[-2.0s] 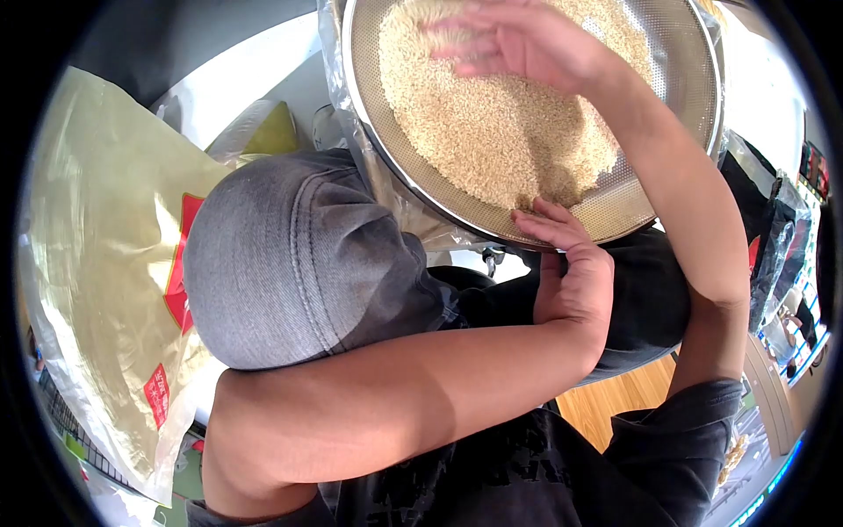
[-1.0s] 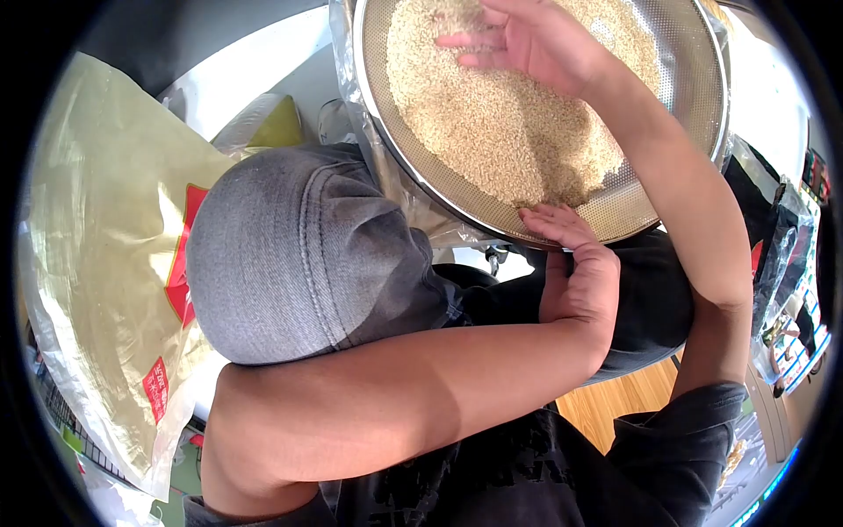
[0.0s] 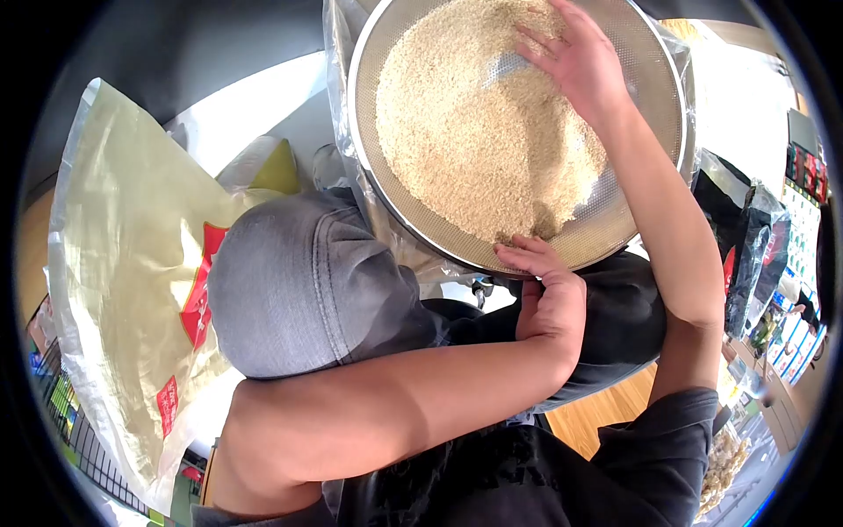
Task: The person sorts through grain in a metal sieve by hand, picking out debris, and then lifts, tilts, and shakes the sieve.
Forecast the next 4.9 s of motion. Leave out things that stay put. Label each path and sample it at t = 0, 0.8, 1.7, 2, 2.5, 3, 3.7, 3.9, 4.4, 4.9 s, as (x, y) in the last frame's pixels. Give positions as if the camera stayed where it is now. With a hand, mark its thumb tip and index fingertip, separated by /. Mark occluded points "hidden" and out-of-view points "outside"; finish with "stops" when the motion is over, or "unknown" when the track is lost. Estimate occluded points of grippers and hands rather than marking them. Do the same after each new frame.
round metal sieve with grain: (514, 116) (516, 116) (514, 113) (514, 115) (511, 116) (530, 115) (536, 123) (534, 128) (579, 149) (572, 141)
left hand: (527, 270)/(520, 245) (527, 263)/(520, 243) (530, 267)/(522, 245) (528, 266)/(521, 243) (496, 287)/(522, 245) (515, 280)/(518, 264) (366, 59)/(345, 30) (354, 48)/(328, 21) (419, 75)/(367, 26) (383, 56)/(338, 20)
right hand: (563, 7)/outside (433, 124)/(410, 116) (455, 35)/(442, 11) (442, 181)/(414, 165) (569, 199)/(554, 189) (655, 152)/(661, 126) (653, 146)/(647, 151) (663, 138)/(659, 140) (709, 162)/(702, 167) (705, 156)/(700, 160)

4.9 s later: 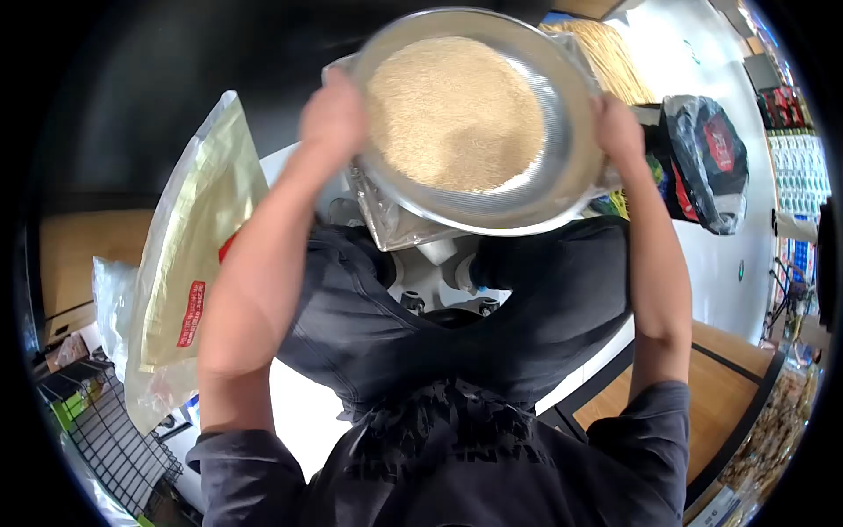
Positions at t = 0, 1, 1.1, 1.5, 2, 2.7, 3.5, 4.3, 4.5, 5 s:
round metal sieve with grain: (474, 120) (451, 127) (436, 124) (455, 124) (452, 130) (446, 134) (445, 138) (447, 138) (447, 135) (452, 131)
left hand: (354, 98)/(332, 84) (319, 105)/(302, 94) (304, 96)/(290, 87) (336, 96)/(320, 90) (339, 111)/(328, 101) (505, 263)/(528, 230) (495, 263)/(517, 230) (500, 265)/(520, 233) (500, 264)/(521, 232) (499, 255)/(529, 231)
right hand: (591, 94)/(599, 104) (569, 96)/(577, 103) (557, 93)/(566, 101) (570, 101)/(579, 109) (559, 108)/(573, 118) (530, 95)/(527, 78) (495, 99)/(493, 94) (497, 98)/(496, 93) (506, 86)/(507, 87) (541, 71)/(536, 71)

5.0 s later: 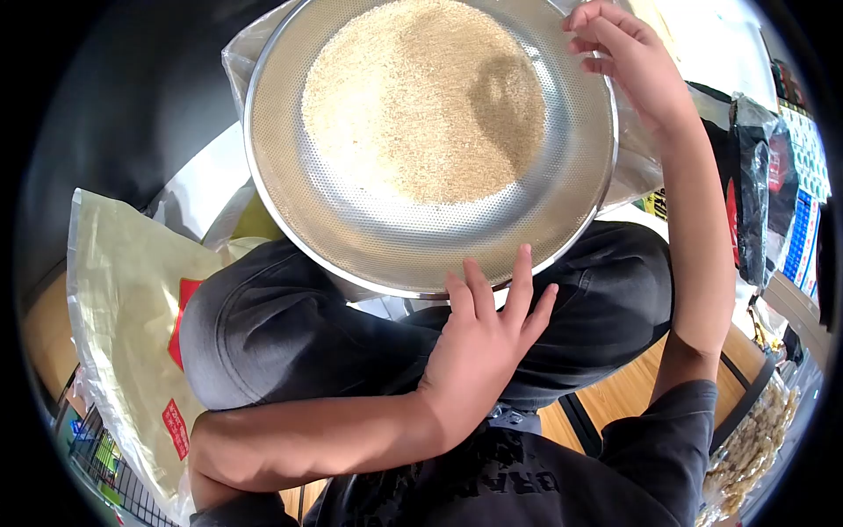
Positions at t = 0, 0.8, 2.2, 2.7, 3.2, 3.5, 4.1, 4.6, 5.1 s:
round metal sieve with grain: (429, 119) (426, 124) (442, 115) (447, 107) (467, 121) (463, 122) (428, 106) (419, 118) (417, 121)
left hand: (501, 326)/(543, 286) (522, 293)/(598, 279) (524, 294)/(592, 278) (522, 292)/(602, 263) (520, 285)/(557, 243) (522, 274)/(542, 242) (513, 270)/(522, 239) (500, 279)/(530, 237) (504, 276)/(529, 235)
right hand: (585, 27)/(576, 26) (600, 62)/(591, 71) (633, 77)/(617, 66) (610, 48)/(599, 51) (588, 49)/(576, 48) (556, 57)/(544, 53) (380, 182)/(369, 187) (365, 143)/(361, 136) (364, 143)/(361, 131)

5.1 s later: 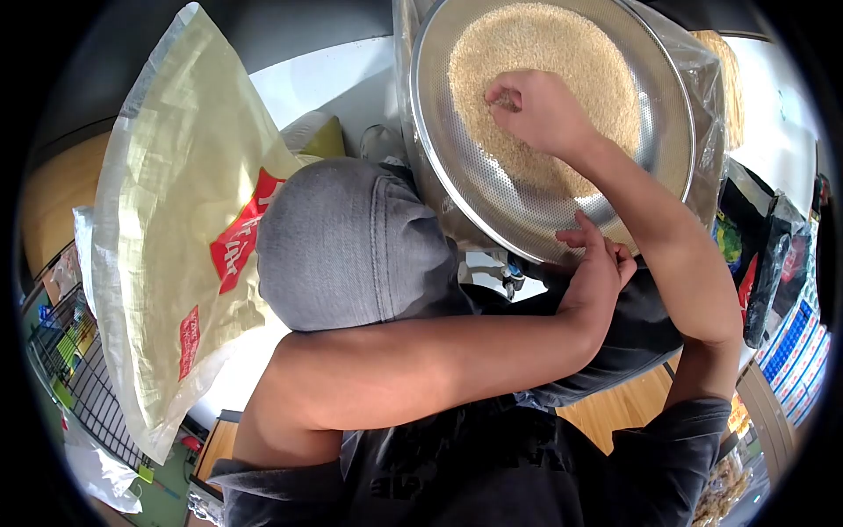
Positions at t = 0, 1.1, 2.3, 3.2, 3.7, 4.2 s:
right hand: (501, 111)/(497, 100) (553, 58)/(549, 61) (612, 20)/(591, 12) (528, 92)/(506, 98) (549, 15)/(531, 8) (528, 159)/(504, 158)

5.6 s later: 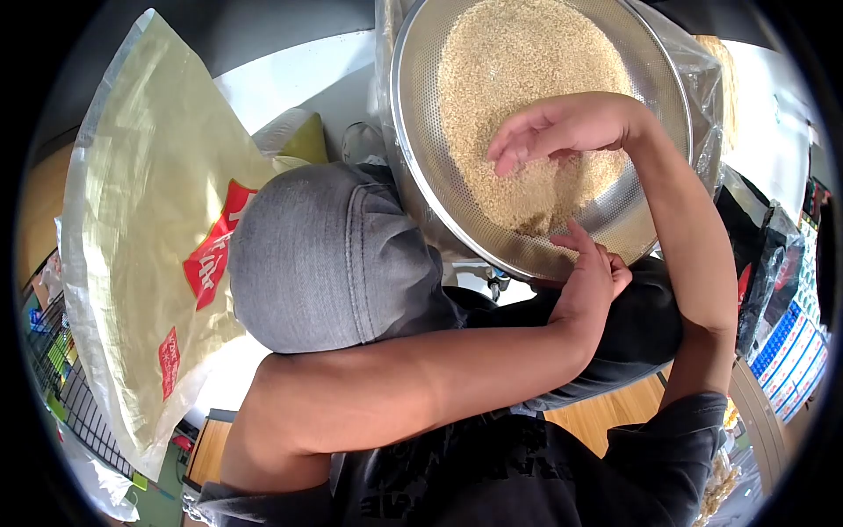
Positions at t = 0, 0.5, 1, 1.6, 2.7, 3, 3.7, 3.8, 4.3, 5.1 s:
right hand: (519, 160)/(494, 159) (573, 16)/outside (599, 47)/(570, 46) (573, 228)/(547, 227) (518, 95)/(516, 88) (522, 98)/(516, 91) (526, 96)/(517, 90) (526, 95)/(516, 89) (528, 95)/(521, 88) (536, 89)/(533, 77)

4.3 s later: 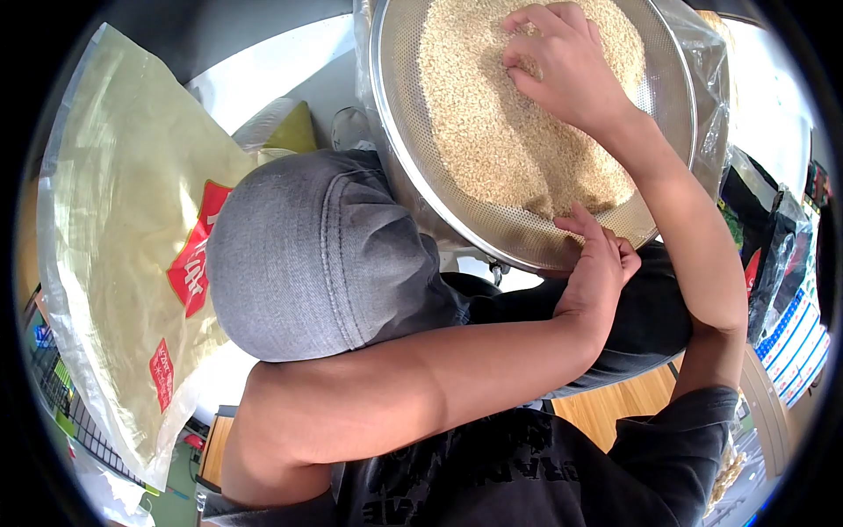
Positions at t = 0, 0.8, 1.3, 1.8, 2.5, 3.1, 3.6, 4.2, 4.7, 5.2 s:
round metal sieve with grain: (532, 100) (531, 103) (530, 104) (531, 103) (532, 98) (532, 102) (532, 103) (533, 100) (552, 90) (547, 88)
right hand: (523, 70)/(515, 62) (532, 62)/(528, 50) (521, 74)/(518, 68) (520, 70)/(521, 65) (532, 66)/(527, 57) (530, 71)/(528, 70) (530, 77)/(528, 71) (538, 75)/(531, 59) (714, 102)/(714, 97) (618, 28)/(599, 2)

